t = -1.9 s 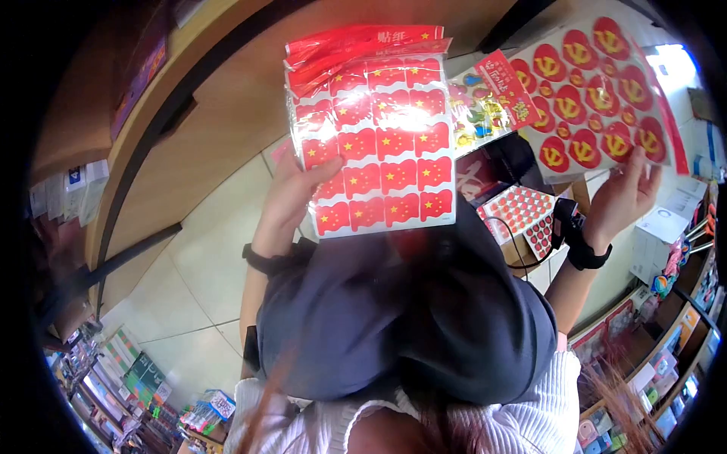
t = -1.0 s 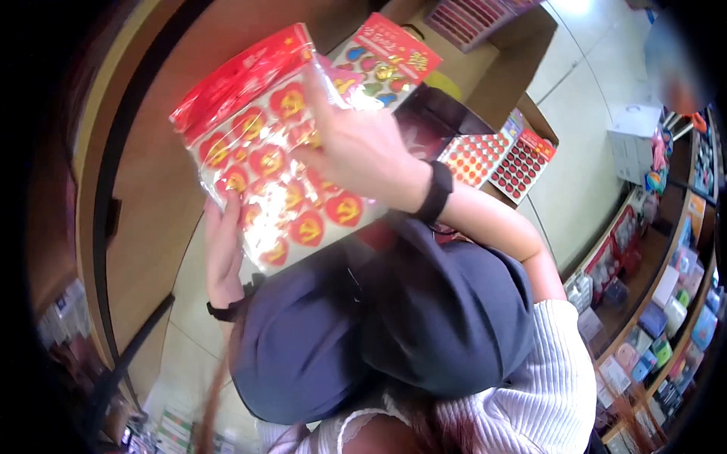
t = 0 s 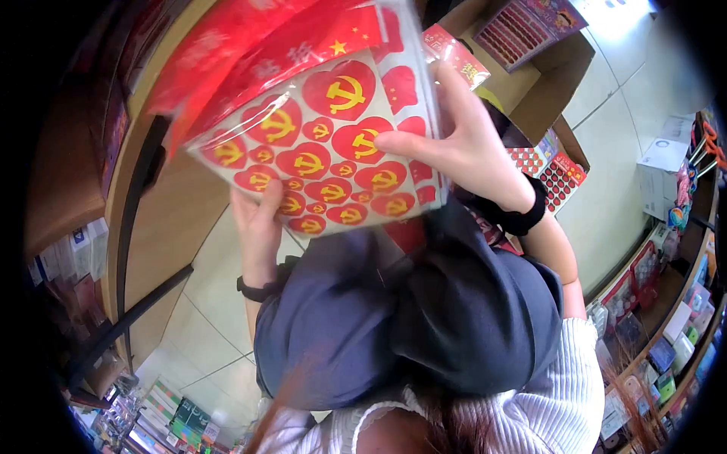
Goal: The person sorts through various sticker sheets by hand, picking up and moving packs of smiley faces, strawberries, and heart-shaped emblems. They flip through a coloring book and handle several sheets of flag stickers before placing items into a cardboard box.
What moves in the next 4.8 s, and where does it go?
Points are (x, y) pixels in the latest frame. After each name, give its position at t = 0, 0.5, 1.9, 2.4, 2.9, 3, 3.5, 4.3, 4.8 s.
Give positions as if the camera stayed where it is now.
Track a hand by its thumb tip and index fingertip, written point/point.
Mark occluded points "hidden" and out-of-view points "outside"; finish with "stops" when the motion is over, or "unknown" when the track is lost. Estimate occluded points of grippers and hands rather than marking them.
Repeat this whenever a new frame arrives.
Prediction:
stack of red flag sticker packs: (329, 125) (309, 118) (541, 186) (570, 190) (580, 182) (595, 180) (477, 84) (349, 136) (349, 136)
heart-shaped emblem sticker sheet: (312, 142) (318, 189) (541, 187) (570, 192) (585, 184) (598, 182) (464, 93) (338, 145) (338, 145)
pink-topped strawberry sticker sheet: hidden hidden (343, 131) (332, 130) (333, 130) (333, 136) (200, 156) (363, 130) (509, 178)
left hand: (269, 177)/(256, 153) (281, 184)/(262, 170) (320, 158)/(298, 125) (304, 159)/(279, 133) (300, 165)/(281, 156) (298, 163)/(282, 148) (229, 193)/(223, 161) (334, 184)/(319, 144) (246, 146)/(263, 157)
right hand: (385, 143)/(403, 84) (380, 139)/(382, 74) (553, 195)/(555, 191) (577, 213)/(576, 206) (588, 208)/(579, 199) (595, 209)/(587, 197) (519, 123)/(515, 97) (423, 160)/(415, 142) (523, 182)/(523, 179)

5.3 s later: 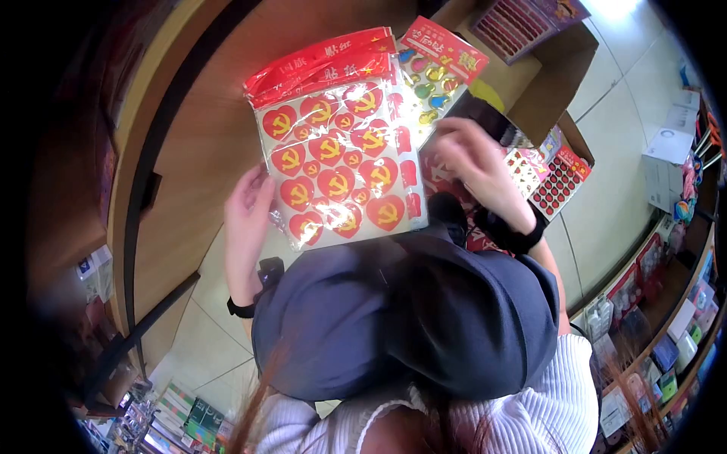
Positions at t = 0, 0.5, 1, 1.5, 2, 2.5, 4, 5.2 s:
stack of red flag sticker packs: (343, 145) (344, 144) (326, 119) (119, 64) hidden (124, 61) (224, 206) (210, 196)
heart-shaped emblem sticker sheet: (332, 157) (334, 157) (311, 147) (149, 111) (117, 28) (114, 99) (201, 248) (204, 224)
left hand: (270, 176)/(264, 163) (279, 182)/(273, 154) (251, 224)/(222, 169) (127, 238)/(81, 210) unknown
right hand: (450, 144)/(448, 126) (393, 163)/(406, 133) (403, 155)/(405, 97) unknown

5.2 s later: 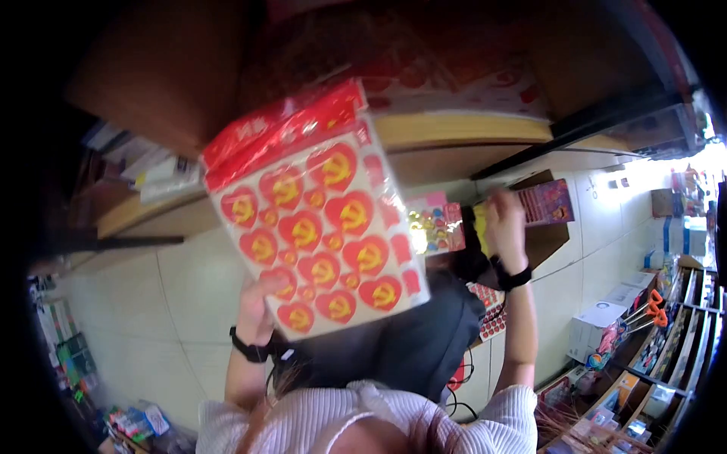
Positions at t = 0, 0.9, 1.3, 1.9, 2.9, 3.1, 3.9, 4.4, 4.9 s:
stack of red flag sticker packs: (320, 216) (325, 223) (316, 226) (350, 220) (275, 217) (314, 214) (362, 196) (352, 198) (344, 207)
heart-shaped emblem sticker sheet: (309, 230) (273, 233) (276, 248) (310, 229) (268, 223) (295, 224) (337, 215) (331, 217) (324, 226)
red and gold square sticker sheet: hidden (448, 59) (504, 99) (513, 141) (428, 160) (432, 205) (418, 170) hidden hidden
left hand: (281, 280)/(278, 244) (252, 269)/(288, 235) (254, 254)/(289, 215) (281, 260)/(313, 224) (264, 255)/(288, 223) (274, 254)/(305, 220) (286, 262)/(301, 224) (290, 267)/(301, 228) (291, 273)/(298, 233)
right hand: (490, 201)/(492, 190) (480, 47)/(485, 44) (565, 141)/(560, 130) (560, 191)/(558, 185) (426, 306)/(405, 267) (459, 302)/(451, 318) (455, 224)/(461, 178) (434, 225)/(430, 214) (473, 57)/(473, 51)

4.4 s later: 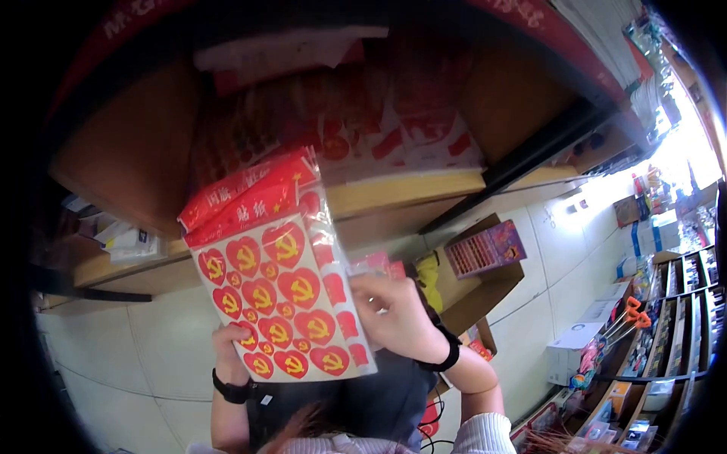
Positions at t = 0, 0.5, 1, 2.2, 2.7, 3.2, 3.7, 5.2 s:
stack of red flag sticker packs: (286, 272) (286, 278) (289, 277) (283, 277) (281, 276) (287, 275) (424, 161) (401, 185)
heart-shaped emblem sticker sheet: (270, 289) (270, 295) (275, 294) (262, 298) (262, 297) (266, 293) (418, 166) (403, 185)
left hand: (243, 331)/(251, 296) (244, 335)/(249, 301) (252, 338)/(254, 305) (239, 337)/(250, 303) (239, 336)/(249, 300) (242, 334)/(252, 299) (378, 197)/(383, 180) (339, 182)/(329, 162)
right hand: (352, 293)/(347, 284) (403, 120)/(404, 113) (406, 76)/(410, 66) (379, 130)/(383, 121) (395, 146)/(393, 146) (411, 130)/(403, 126) (510, 173)/(475, 167) (475, 195)/(458, 193)

